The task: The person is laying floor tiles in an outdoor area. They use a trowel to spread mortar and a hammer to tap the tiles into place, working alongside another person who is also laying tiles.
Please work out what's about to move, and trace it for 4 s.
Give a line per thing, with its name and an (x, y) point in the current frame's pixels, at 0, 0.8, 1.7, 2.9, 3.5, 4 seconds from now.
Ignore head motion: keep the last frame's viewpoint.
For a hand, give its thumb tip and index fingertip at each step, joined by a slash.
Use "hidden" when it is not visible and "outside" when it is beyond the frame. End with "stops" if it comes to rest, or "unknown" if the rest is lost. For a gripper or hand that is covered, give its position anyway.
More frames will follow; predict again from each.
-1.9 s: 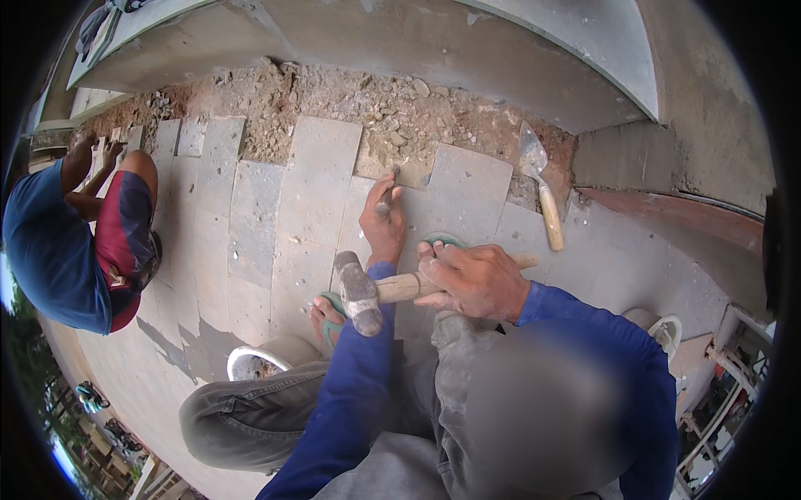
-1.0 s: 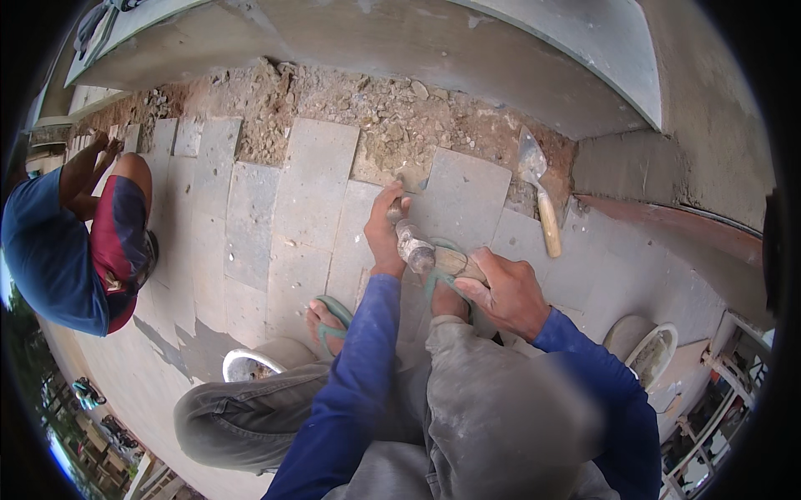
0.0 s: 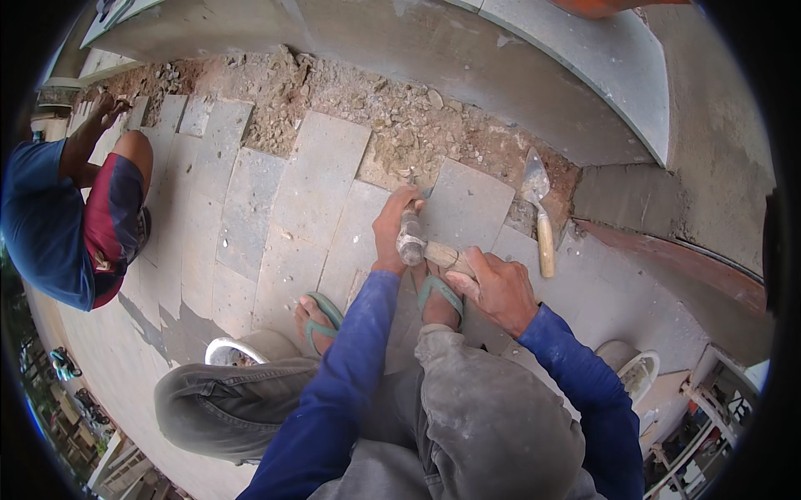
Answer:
wooden-handled hammer: (428, 247) (473, 263) (446, 241) (464, 281) (469, 269) (457, 267)
metal chisel: (414, 204) (425, 214) (415, 213) (402, 182) (406, 208) (406, 207)
left hand: (420, 201)/(415, 191) (430, 210)/(426, 197) (429, 206)/(423, 193) (411, 178)/(405, 174) (421, 201)/(416, 192) (422, 202)/(416, 194)
right hand: (448, 290)/(463, 260) (474, 299)/(488, 280) (458, 281)/(476, 263) (471, 310)/(480, 291) (473, 298)/(481, 275) (466, 296)/(474, 270)

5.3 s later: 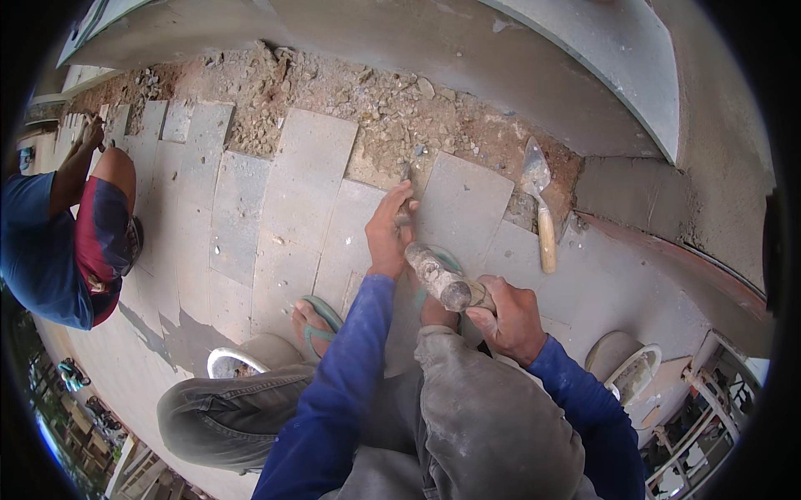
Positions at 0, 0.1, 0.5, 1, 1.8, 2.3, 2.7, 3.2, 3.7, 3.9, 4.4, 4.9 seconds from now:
wooden-handled hammer: (448, 282) (452, 263) (448, 219) (260, 148) (309, 153) (320, 113) (336, 108) (316, 152) (356, 145) (407, 105) (397, 115) (361, 129)
metal chisel: (404, 203) (370, 183) (320, 167) (327, 153) (342, 154) (329, 163) (326, 155) (341, 159) (346, 154) (324, 164) (353, 132) (345, 134)
left hand: (408, 208)/(404, 192) (383, 183)/(377, 174) (332, 159)/(330, 159) (341, 152)/(337, 153) (356, 155)/(348, 153) (338, 156)/(336, 156) (341, 149)/(337, 147) (356, 151)/(349, 142) (354, 150)/(348, 145) (335, 152)/(333, 150) (365, 134)/(357, 126) (361, 132)/(356, 124)
right hand: (465, 306)/(476, 277) (467, 298)/(478, 272) (457, 263)/(467, 234) (298, 173)/(308, 133) (341, 171)/(351, 139) (351, 155)/(375, 120) (372, 156)/(397, 118) (350, 185)/(360, 139) (388, 166)/(406, 134) (424, 155)/(447, 125) (420, 169)/(440, 134) (381, 152)/(405, 123)

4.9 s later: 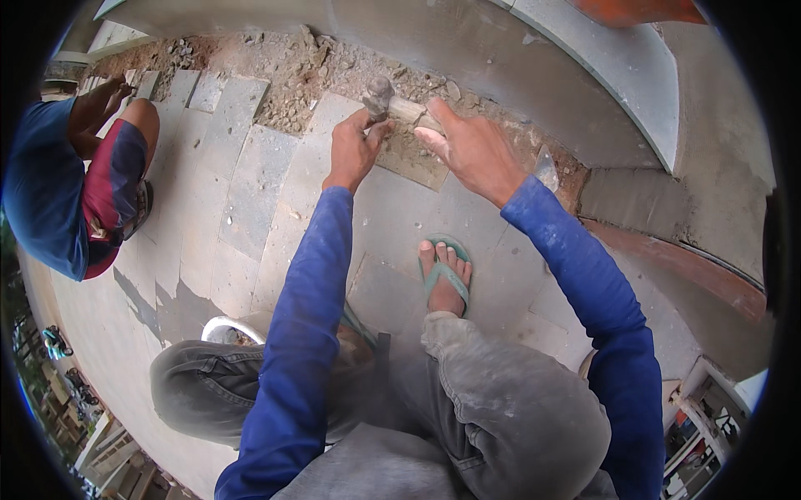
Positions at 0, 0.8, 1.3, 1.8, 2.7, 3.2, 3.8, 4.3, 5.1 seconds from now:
wooden-handled hammer: (399, 107) (450, 92) (397, 106) (402, 225) (398, 240) (406, 129) (387, 214) (400, 287) (385, 259)
metal chisel: (373, 120) (346, 141) (363, 137) (376, 169) (358, 157) (366, 160) (380, 182) (383, 191) (380, 177)
left hand: (388, 120)/(384, 112) (354, 137)/(351, 135) (377, 137)/(371, 133) (386, 162)/(381, 151) (367, 154)/(366, 150) (379, 162)/(372, 157) (395, 176)/(388, 167) (398, 183)/(391, 174) (390, 174)/(386, 169)
right hand: (416, 128)/(438, 108) (463, 133)/(480, 117) (418, 159)/(440, 125) (423, 240)/(435, 205) (415, 266)/(430, 238) (427, 178)/(443, 142) (414, 254)/(423, 221) (418, 273)/(427, 241) (410, 285)/(424, 253)

